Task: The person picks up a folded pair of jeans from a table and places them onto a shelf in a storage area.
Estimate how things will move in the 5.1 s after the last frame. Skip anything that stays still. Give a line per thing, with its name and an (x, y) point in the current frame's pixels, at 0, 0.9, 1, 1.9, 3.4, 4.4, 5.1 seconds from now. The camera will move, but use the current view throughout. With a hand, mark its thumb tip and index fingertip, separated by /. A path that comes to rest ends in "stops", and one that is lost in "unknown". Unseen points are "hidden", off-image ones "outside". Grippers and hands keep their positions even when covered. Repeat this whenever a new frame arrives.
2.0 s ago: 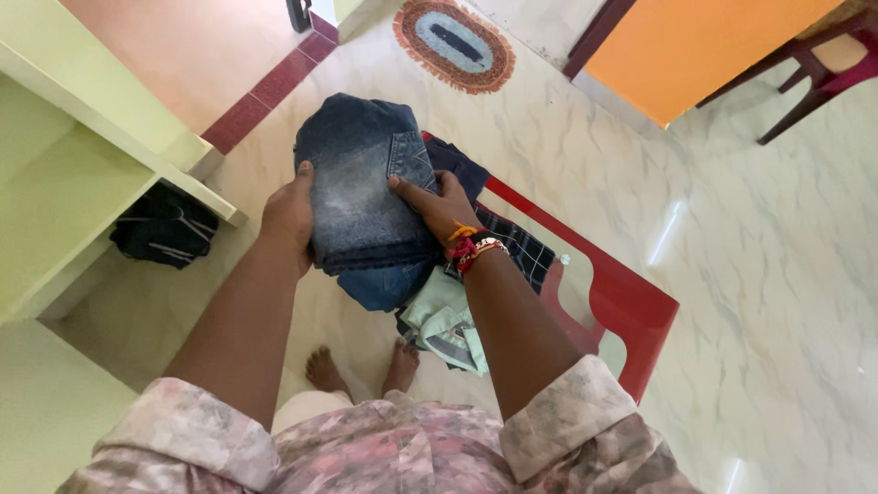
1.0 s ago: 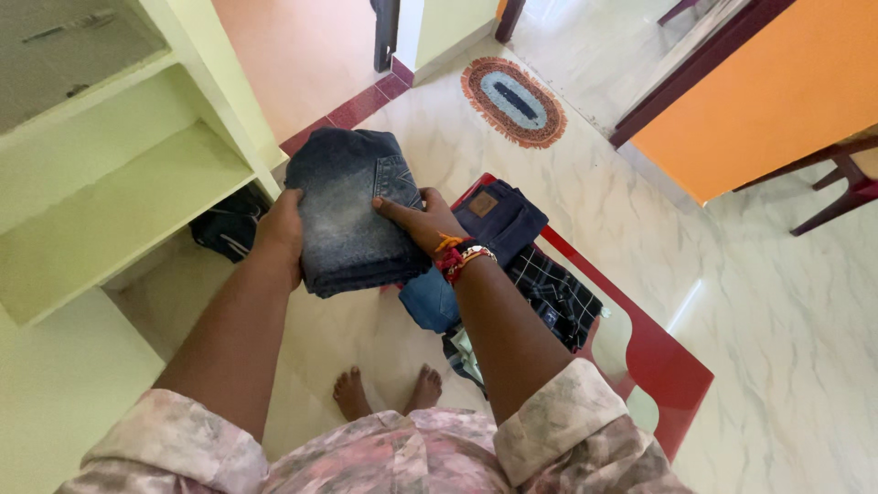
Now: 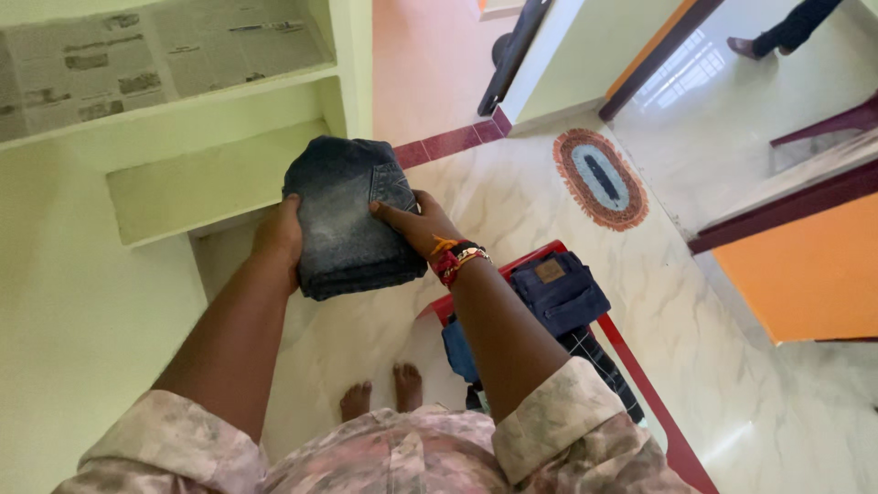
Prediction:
folded faded blue jeans: (353, 217) (240, 237) (225, 238) (52, 254) outside outside outside
left hand: (294, 193)/(308, 208) (157, 237)/(188, 261) (139, 247)/(172, 272) outside outside unknown
right hand: (373, 203)/(395, 196) (260, 208)/(285, 196) (241, 209)/(270, 199) (59, 216)/(119, 195) outside outside unknown

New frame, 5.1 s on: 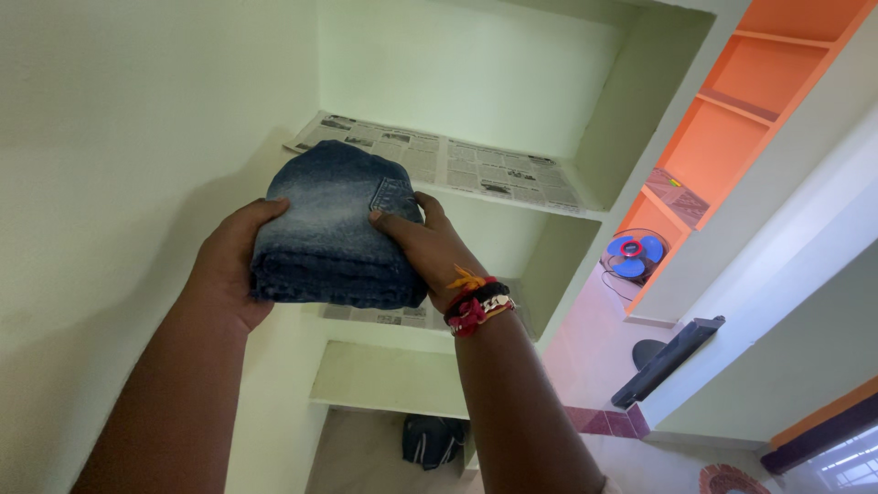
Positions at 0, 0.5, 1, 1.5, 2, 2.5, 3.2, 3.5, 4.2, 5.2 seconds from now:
folded faded blue jeans: (338, 225) (347, 198) (364, 172) (358, 154) (352, 140) (351, 134) (352, 133) (356, 127) (355, 116) (357, 99)
left hand: (281, 195)/(300, 205) (296, 170)/(303, 196) (319, 147)/(323, 175) (308, 131)/(317, 149) (305, 112)/(320, 125) (302, 96)/(315, 108) (296, 95)/(315, 96) (324, 91)/(323, 120) (350, 171)/(350, 125) (345, 139)/(358, 108)
right hand: (374, 212)/(407, 197) (388, 185)/(419, 174) (409, 158)/(426, 149) (397, 145)/(421, 138) (385, 133)/(410, 131) (379, 129)/(405, 120) (378, 128)/(393, 121) (375, 131)/(381, 129) (356, 180)/(378, 123) (354, 147)/(379, 116)

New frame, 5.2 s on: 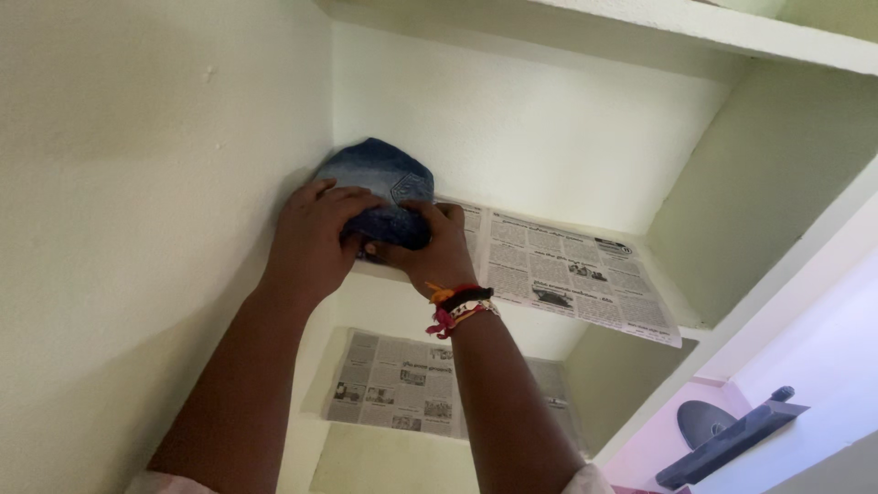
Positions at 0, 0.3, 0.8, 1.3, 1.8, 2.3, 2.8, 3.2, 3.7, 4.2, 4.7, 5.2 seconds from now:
folded faded blue jeans: (376, 187) (376, 184) (374, 183) (373, 183) (373, 183) (373, 181) (372, 176) (374, 178) (374, 180) (374, 187) (373, 202) (381, 282)
left hand: (357, 241)/(377, 201) (358, 238)/(375, 195) (354, 230)/(374, 196) (371, 229)/(369, 200) (360, 209)/(358, 200) (365, 206)/(360, 203) (368, 209)/(357, 205) (358, 206)/(346, 206) (360, 212)/(348, 207) (358, 229)/(347, 206) (370, 286)/(371, 249) (381, 342)/(391, 335)
right hand: (369, 252)/(405, 204) (366, 248)/(407, 199) (386, 205)/(421, 187) (395, 200)/(400, 190) (387, 207)/(385, 193) (384, 201)/(389, 209) (374, 212)/(374, 184) (369, 200)/(383, 186) (370, 206)/(384, 198) (380, 221)/(384, 214) (384, 255)/(385, 223) (393, 307)/(395, 293)

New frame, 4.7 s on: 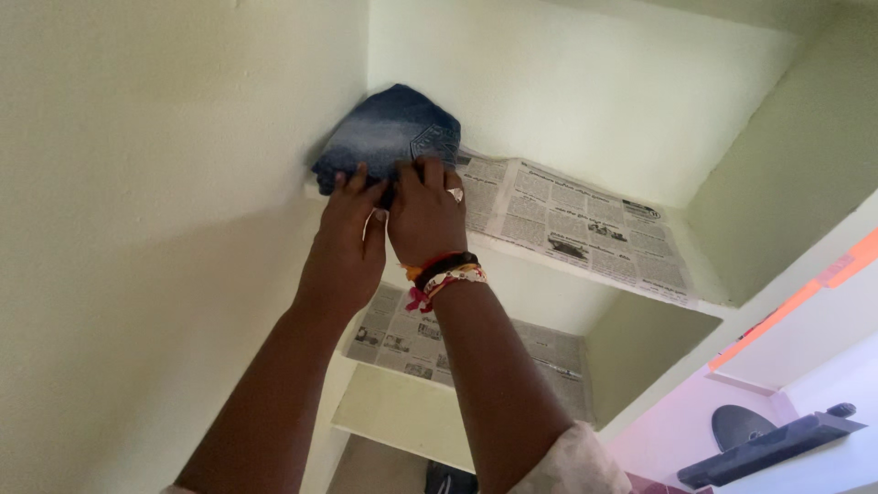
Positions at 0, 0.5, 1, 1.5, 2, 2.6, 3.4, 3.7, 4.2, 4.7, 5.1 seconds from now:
folded faded blue jeans: (388, 141) (391, 181) stops
left hand: (378, 218)/(382, 185) (384, 270)/(396, 268) (390, 301)/(402, 306) (408, 309)/(419, 319) (427, 322)/(436, 335) (417, 305)/(429, 322) (435, 318)/(444, 326) (443, 325)/(453, 336) (476, 336)/(486, 347) (510, 353)/(520, 370) (534, 362)/(540, 381)
right hand: (397, 195)/(400, 165) (397, 238)/(400, 226) (424, 287)/(417, 289) (436, 301)/(424, 322) (454, 320)/(442, 333) (445, 301)/(446, 307) (449, 308)/(446, 311) (464, 321)/(462, 325) (499, 336)/(494, 338) (544, 353)/(533, 364) (562, 367)/(558, 377)

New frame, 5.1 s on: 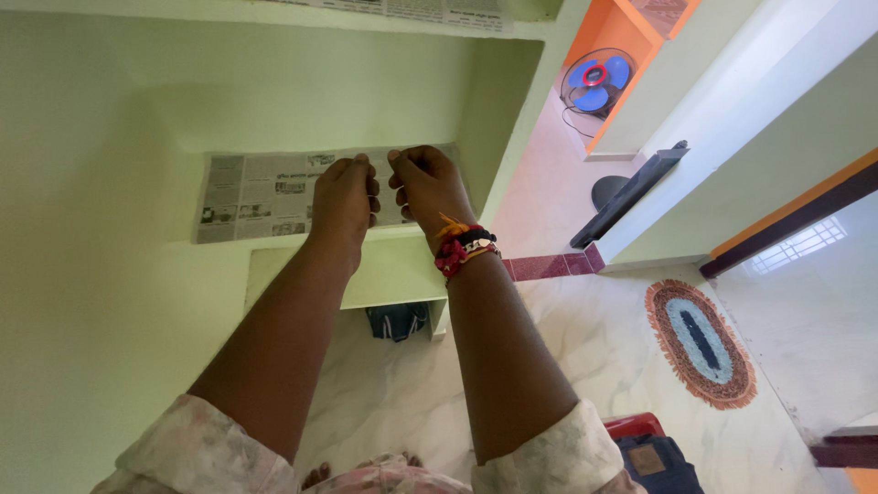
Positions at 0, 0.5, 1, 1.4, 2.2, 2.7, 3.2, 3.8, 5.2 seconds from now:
left hand: (364, 158)/(378, 177) (410, 154)/(421, 183) (429, 148)/(437, 179) (418, 134)/(425, 167) (407, 134)/(411, 166) (409, 135)/(412, 169) (420, 146)/(418, 178) (456, 170)/(450, 199) (676, 380)/(654, 396)
right hand: (391, 151)/(394, 166) (434, 152)/(440, 177) (443, 156)/(450, 174) (436, 133)/(460, 165) (423, 138)/(427, 156) (439, 154)/(436, 165) (437, 158)/(450, 183) (489, 169)/(472, 194) (710, 395)/(686, 413)

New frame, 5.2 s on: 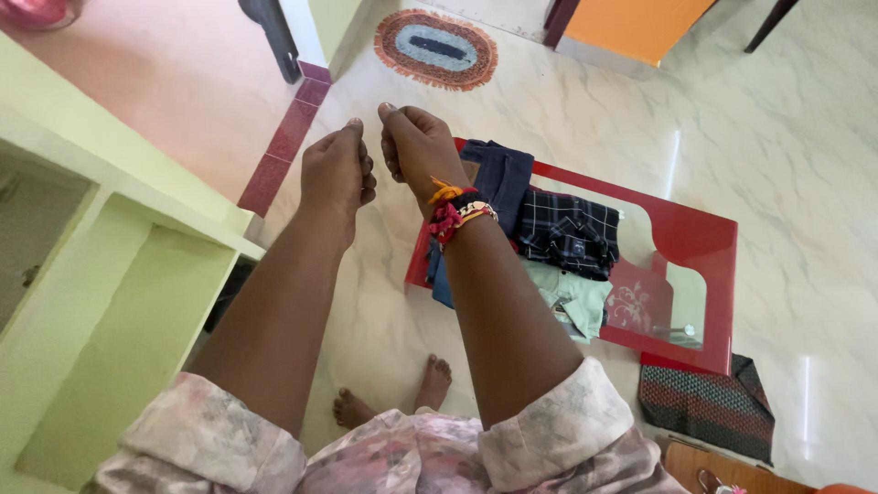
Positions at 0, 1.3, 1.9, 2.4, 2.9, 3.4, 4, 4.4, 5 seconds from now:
left hand: (358, 121)/(357, 154) (562, 135)/(571, 160) (608, 144)/(609, 167) (637, 138)/(630, 159) (639, 120)/(632, 142) (613, 143)/(609, 162) (579, 164)/(583, 179) (540, 173)/(555, 197) (508, 188)/(519, 212)
right hand: (383, 103)/(388, 137) (581, 132)/(569, 156) (628, 149)/(612, 163) (656, 156)/(642, 166) (651, 144)/(642, 142) (630, 159)/(621, 163) (602, 163)/(593, 168) (565, 178)/(559, 183) (528, 209)/(526, 211)

